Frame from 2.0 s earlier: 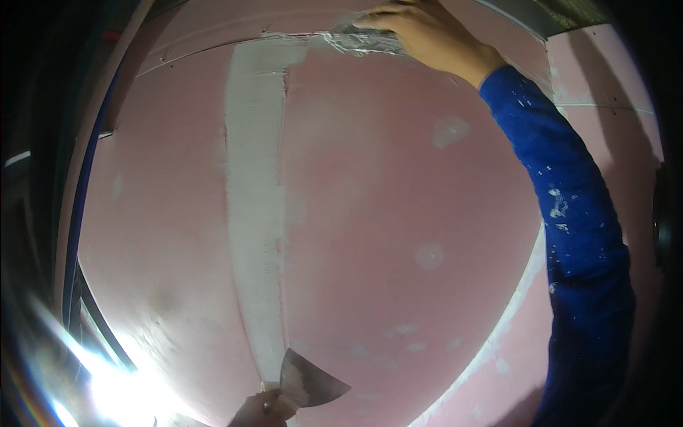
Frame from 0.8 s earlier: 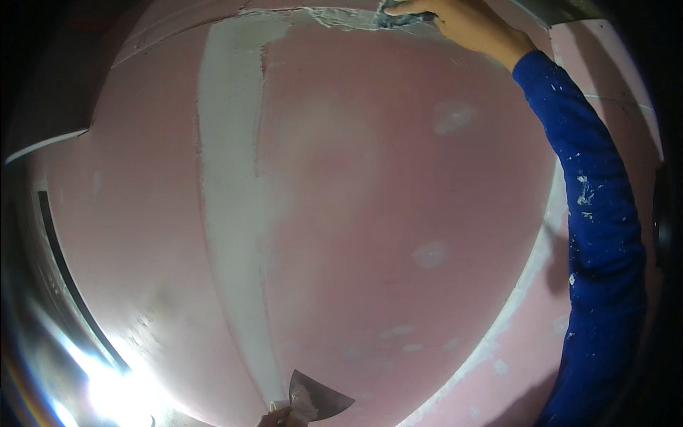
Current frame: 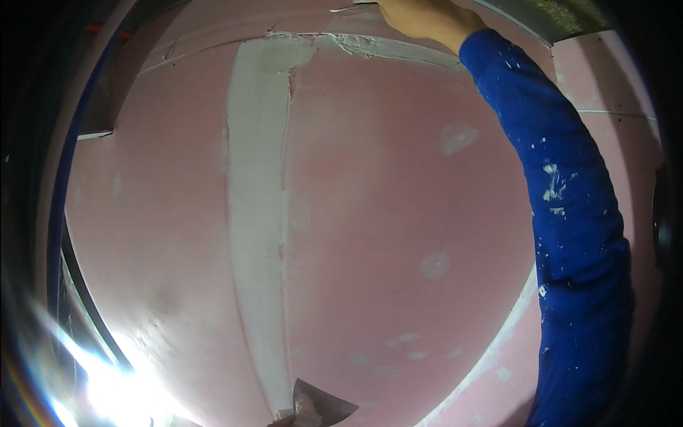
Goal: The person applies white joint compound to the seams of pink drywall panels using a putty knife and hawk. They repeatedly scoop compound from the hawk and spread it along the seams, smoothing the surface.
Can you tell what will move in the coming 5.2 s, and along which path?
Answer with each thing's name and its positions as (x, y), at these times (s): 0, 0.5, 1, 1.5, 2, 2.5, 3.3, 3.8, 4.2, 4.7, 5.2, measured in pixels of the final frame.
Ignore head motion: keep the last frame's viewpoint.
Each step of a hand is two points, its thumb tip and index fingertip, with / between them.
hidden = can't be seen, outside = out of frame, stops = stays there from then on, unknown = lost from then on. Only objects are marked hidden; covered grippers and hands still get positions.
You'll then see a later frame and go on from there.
rectangular metal scraper: (357, 6) (437, 45) (329, 35) (305, 38) (432, 52) (526, 167) (413, 413) (439, 410) outside (439, 420) (448, 408)
triangular putty knife: (315, 407) (310, 411) (323, 411) (322, 410) (322, 405) (338, 398) (369, 410) outside (398, 412) (392, 413) (398, 413)
left hand: outside/(304, 419) outside/(302, 423) outside/(310, 418) outside/(306, 415) outside/(307, 413) (327, 418)/(318, 401) outside/(349, 413) outside outside/(379, 417) outside/(372, 418) outside/(378, 419)
right hand: (377, 1)/(360, 5) (458, 49)/(426, 36) (352, 33)/(322, 22) (324, 25)/(303, 35) (462, 56)/(427, 45) (551, 191)/(541, 155) outside/(406, 410) (443, 398)/(431, 411) (411, 426)/outside (431, 402)/(407, 405) (446, 392)/(433, 386)

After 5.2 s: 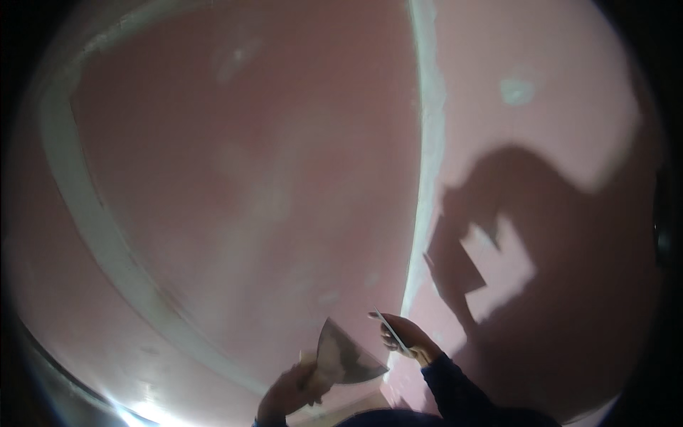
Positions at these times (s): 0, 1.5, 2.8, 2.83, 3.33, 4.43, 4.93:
rectangular metal scraper: (394, 334) outside outside outside outside (89, 51) outside
triangular putty knife: (338, 359) (284, 377) (295, 381) (296, 380) (307, 378) (301, 381) (287, 378)
left hand: (327, 385)/(325, 371) (278, 403)/(271, 390) (296, 410)/(285, 390) (296, 409)/(285, 390) (304, 404)/(298, 393) (303, 406)/(297, 392) (284, 400)/(282, 386)
right hand: (382, 319)/(367, 316) outside outside outside outside (104, 21)/(84, 41) outside

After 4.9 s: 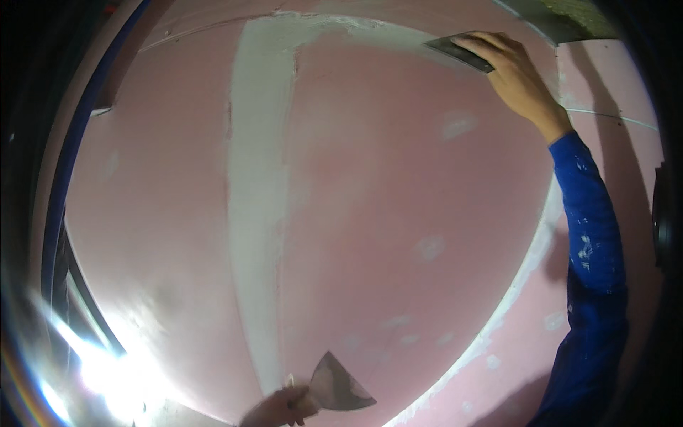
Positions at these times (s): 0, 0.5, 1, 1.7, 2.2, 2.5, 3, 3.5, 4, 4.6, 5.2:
rectangular metal scraper: (462, 51) (392, 273) (436, 223) (318, 22) (297, 21) (312, 21) (414, 16) (356, 12) (288, 19) (373, 13) (316, 14)
triangular putty knife: (331, 389) (309, 318) (277, 271) (289, 385) (289, 383) (309, 372) (299, 382) (302, 384) (305, 383) (277, 381) (280, 382)
left hand: (318, 406)/(318, 394) (285, 353)/(277, 321) (243, 325)/(239, 295) (281, 405)/(276, 395) (283, 407)/(282, 394) (300, 393)/(297, 382) (288, 398)/(289, 391) (295, 410)/(290, 396) (295, 412)/(287, 389) (270, 401)/(268, 392) (272, 407)/(267, 393)
right hand: (495, 66)/(460, 40) (415, 289)/(372, 289) (458, 227)/(428, 234) (343, 19)/(312, 17) (324, 6)/(299, 13) (339, 12)/(313, 18) (433, 19)/(396, 12) (373, 9)/(341, 3) (315, 3)/(286, 15) (390, 12)/(359, 5) (333, 7)/(304, 14)

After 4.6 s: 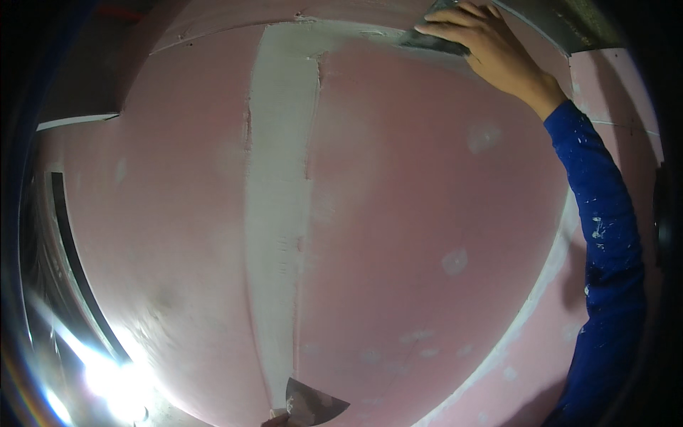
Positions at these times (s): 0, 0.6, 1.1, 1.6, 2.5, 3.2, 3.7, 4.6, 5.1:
rectangular metal scraper: (438, 34) (371, 27) (437, 28) (341, 32) (401, 281) (401, 39) (361, 32) (317, 38) (449, 50)
triangular putty knife: (307, 406) (310, 407) (321, 409) (320, 407) (315, 325) (266, 329) (298, 388) (310, 416) (313, 392)
left hand: (301, 426)/(297, 416) outside/(296, 417) outside/(304, 415) outside/(305, 416) (282, 364)/(278, 329) (231, 364)/(225, 346) (283, 406)/(284, 395) outside/(298, 424) (304, 414)/(300, 403)
right hand: (456, 36)/(423, 23) (392, 20)/(356, 25) (456, 35)/(417, 26) (370, 27)/(329, 34) (413, 318)/(378, 322) (435, 45)/(390, 45) (392, 21)/(355, 28) (346, 28)/(312, 36) (482, 50)/(440, 47)

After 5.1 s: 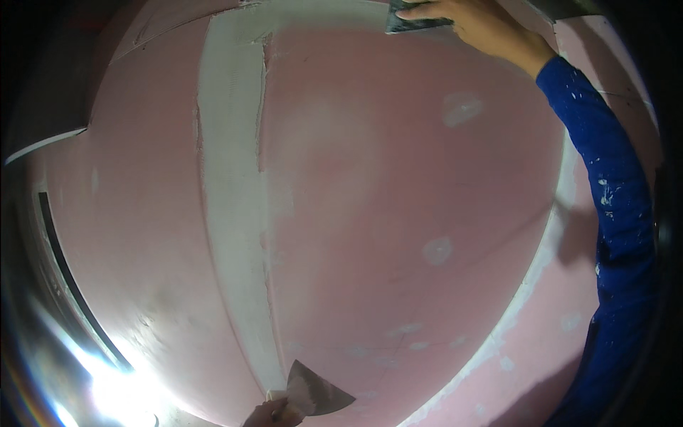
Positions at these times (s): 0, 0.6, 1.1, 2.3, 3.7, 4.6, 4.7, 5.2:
rectangular metal scraper: (414, 16) (270, 22) (407, 15) (357, 409) (385, 401) (408, 400) (418, 405) (406, 387)
triangular putty knife: (309, 393) (310, 415) (322, 401) (317, 396) (362, 383) (366, 392) (367, 389) (372, 374)
left hand: (302, 416)/(298, 405) outside/(299, 426) (311, 424)/(309, 413) (300, 414)/(297, 399) (339, 394)/(347, 383) (336, 392)/(348, 385) (338, 389)/(350, 383) (350, 384)/(357, 377)
right hand: (448, 12)/(404, 15) outside/(268, 17) (448, 9)/(406, 11) (344, 408)/(332, 398) (392, 418)/(386, 397) (406, 421)/(389, 410) (412, 420)/(396, 412) (400, 411)/(380, 396)

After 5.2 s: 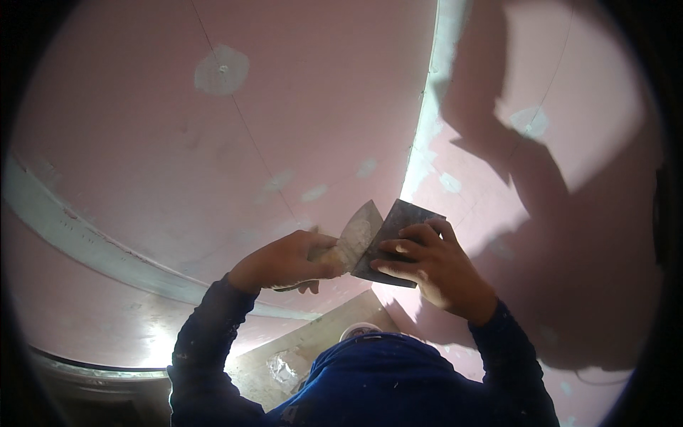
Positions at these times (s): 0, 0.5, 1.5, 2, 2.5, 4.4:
rectangular metal scraper: (399, 242) (461, 236) hidden hidden hidden hidden
triangular putty knife: (353, 243) (349, 208) (395, 174) (399, 176) (405, 182) (405, 189)
left hand: (339, 273)/(339, 254) (310, 232)/(316, 210) (348, 193)/(358, 174) (360, 192)/(370, 179) (365, 197)/(373, 185) (365, 207)/(379, 190)
right hand: (407, 272)/(378, 268) (476, 245)/(470, 228) unknown

